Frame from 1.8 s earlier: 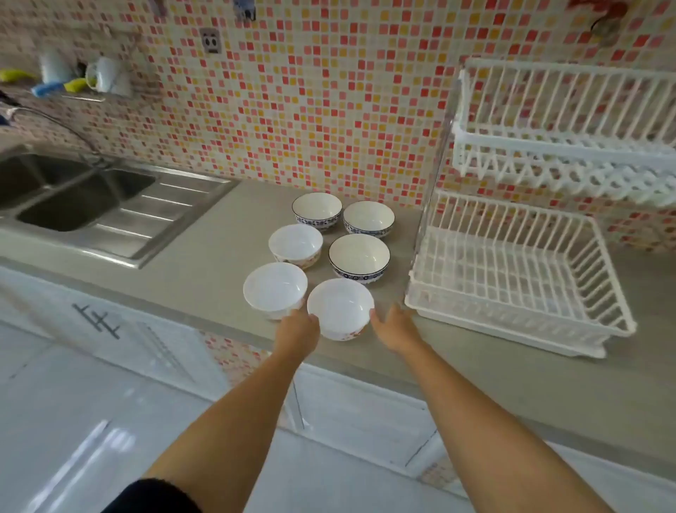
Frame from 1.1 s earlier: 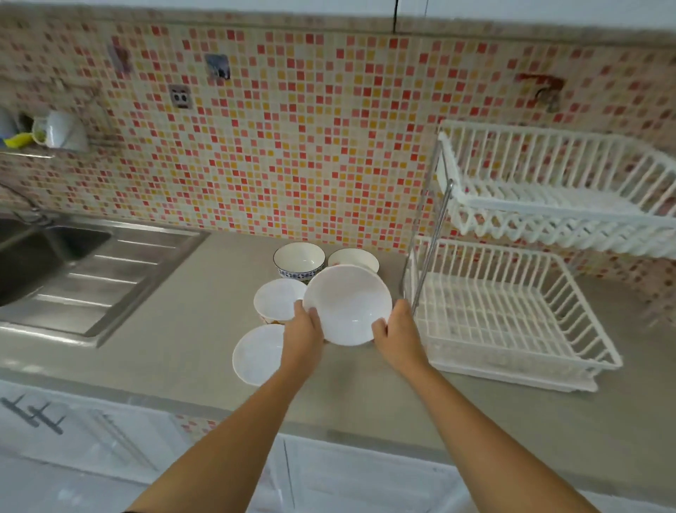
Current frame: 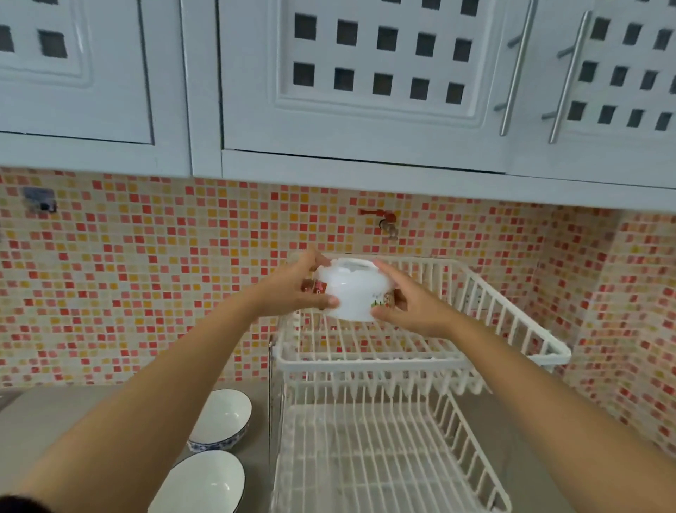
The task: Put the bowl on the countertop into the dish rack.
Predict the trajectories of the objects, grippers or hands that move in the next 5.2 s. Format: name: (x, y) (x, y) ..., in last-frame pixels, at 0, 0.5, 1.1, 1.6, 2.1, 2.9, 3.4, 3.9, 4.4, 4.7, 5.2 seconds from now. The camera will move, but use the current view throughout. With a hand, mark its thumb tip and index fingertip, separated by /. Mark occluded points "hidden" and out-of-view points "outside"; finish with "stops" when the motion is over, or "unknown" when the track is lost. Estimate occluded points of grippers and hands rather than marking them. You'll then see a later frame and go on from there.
white bowl with orange and green print: (354, 289) (347, 307) (339, 324) stops
white bowl with green cartoon print: outside outside outside outside outside (138, 315) (336, 259) (351, 271) (345, 301) stops
left hand: (341, 300)/(334, 265) (329, 323)/(326, 286) (277, 276)/(271, 242) (19, 471)/(7, 459) outside outside/(18, 306) (272, 225)/(280, 226) (358, 281)/(342, 244) (350, 317)/(339, 275) (352, 318)/(340, 271) (198, 285)/(187, 265)
right hand: (367, 308)/(371, 258) (357, 332)/(355, 276) (311, 277)/(317, 240) (70, 485)/(112, 427) outside (138, 341)/(160, 320) (375, 255)/(362, 262) (375, 290)/(373, 245) (363, 319)/(357, 280) (368, 315)/(364, 271) (220, 298)/(229, 263)

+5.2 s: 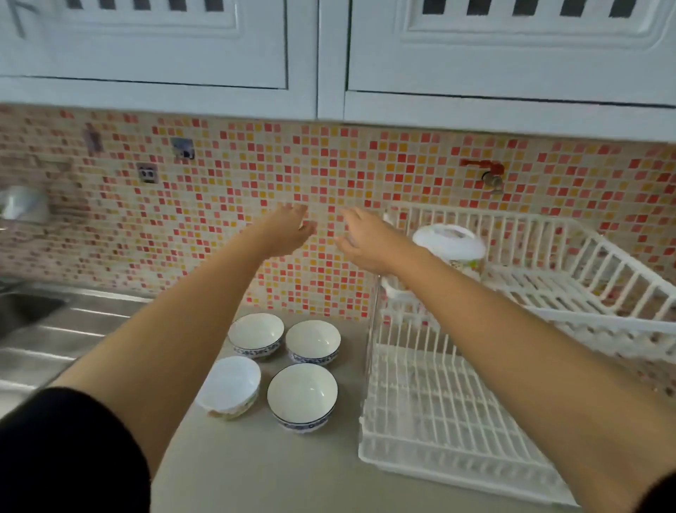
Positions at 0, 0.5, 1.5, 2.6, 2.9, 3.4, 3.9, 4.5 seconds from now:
white bowl with cartoon animals: (229, 387) (225, 388) (227, 305) (497, 196) (475, 233) (456, 259) stops
left hand: (315, 221)/(303, 204) (200, 357)/(186, 361) (175, 312)/(182, 304) (477, 175)/(465, 175) (464, 264)/(470, 186) (435, 293)/(448, 211) (421, 237)/(424, 184) (268, 262)/(271, 240)
right hand: (335, 232)/(341, 203) (239, 364)/(257, 349) (257, 298)/(263, 282) (559, 190)/(538, 166) (497, 273)/(518, 187) (474, 297)/(483, 218) (471, 256)/(481, 191) (286, 272)/(316, 242)

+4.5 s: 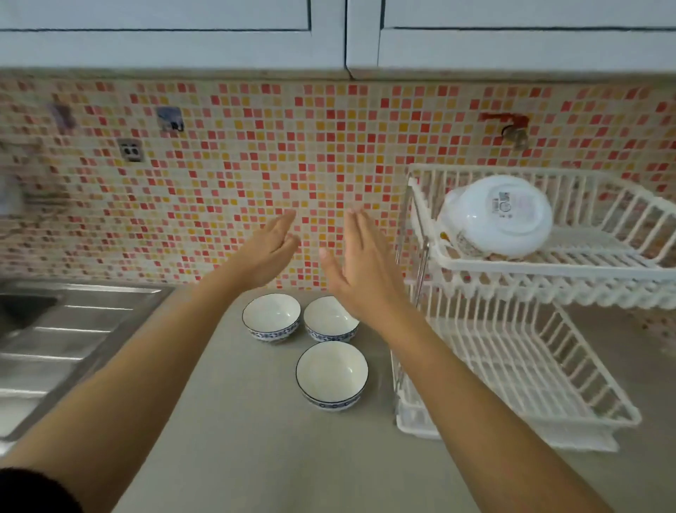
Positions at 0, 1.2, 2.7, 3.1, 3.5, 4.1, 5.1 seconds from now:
bowl with blue geometric bands: (332, 374) (309, 321) outside outside (630, 211) (604, 228) (589, 230)
left hand: (297, 238)/(294, 215) (270, 318)/(275, 303) outside outside/(644, 157) (628, 248)/(602, 188) (603, 258)/(591, 201) (423, 143)/(399, 131)
right hand: (325, 249)/(352, 212) (342, 333)/(349, 313) outside outside (637, 254)/(626, 174) (614, 265)/(600, 198) (472, 153)/(474, 123)

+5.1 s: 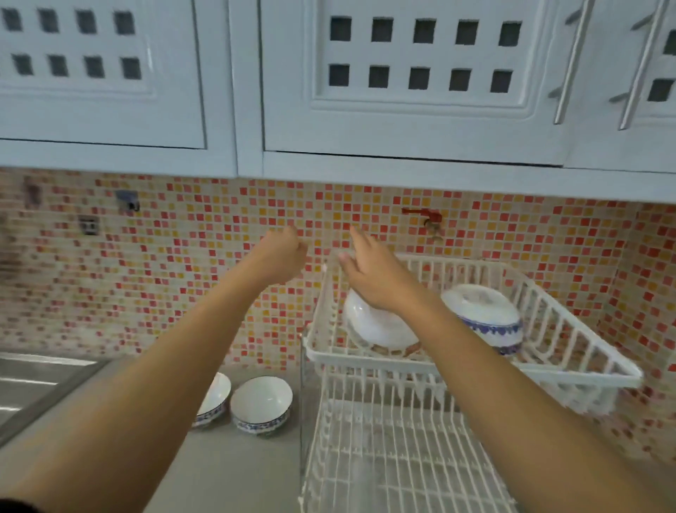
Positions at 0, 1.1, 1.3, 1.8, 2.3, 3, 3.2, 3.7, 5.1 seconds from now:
blue floral bowl: (213, 399) (194, 398) (198, 400) (175, 354) (185, 304) (379, 218) (451, 240) (504, 271) (493, 310)
left hand: (304, 240)/(292, 226) (167, 392)/(153, 401) (169, 402)/(163, 411) (134, 368)/(141, 362) (140, 293)/(150, 280) (335, 224)/(344, 175) (444, 274)/(438, 196) (507, 302)/(491, 248) (493, 342)/(478, 283)
right hand: (337, 251)/(350, 224) (191, 401)/(212, 408) (203, 410)/(214, 420) (179, 375)/(197, 371) (222, 288)/(226, 265) (407, 229)/(402, 162) (487, 258)/(472, 203) (525, 301)/(522, 240) (517, 340)/(498, 286)

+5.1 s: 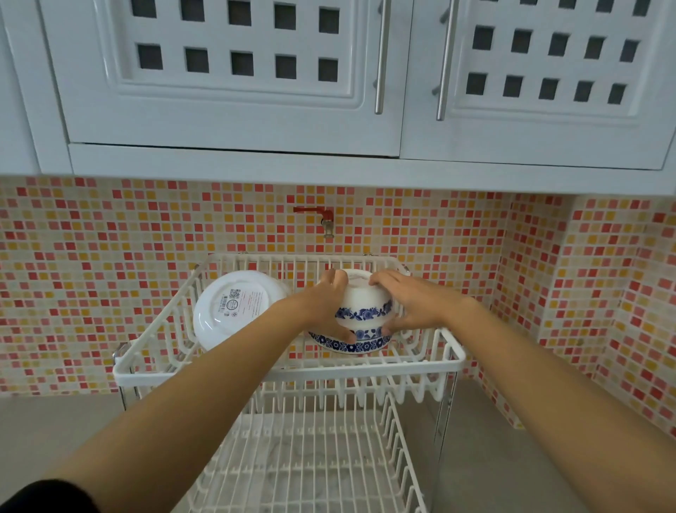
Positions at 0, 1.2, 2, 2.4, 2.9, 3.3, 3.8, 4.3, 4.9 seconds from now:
blue floral bowl: (360, 305) (341, 307) (341, 307) (341, 307) (341, 307) (341, 307) (341, 307) (341, 307) hidden
blue floral bowl: (145, 430) (145, 430) (149, 431) (104, 405) (1, 318) outside (226, 237) (341, 258) (365, 306)
left hand: (355, 338)/(349, 279) (27, 321)/(32, 317) (107, 448)/(106, 454) (55, 407)/(69, 391) outside outside (166, 279)/(190, 172) (325, 301)/(324, 224) (357, 358)/(358, 285)
right hand: (381, 334)/(368, 280) (73, 319)/(112, 299) (161, 450)/(175, 447) (125, 419)/(145, 390) (23, 295)/(61, 286) (51, 221)/(44, 183) (262, 249)/(275, 191) (363, 295)/(367, 213) (378, 352)/(383, 263)

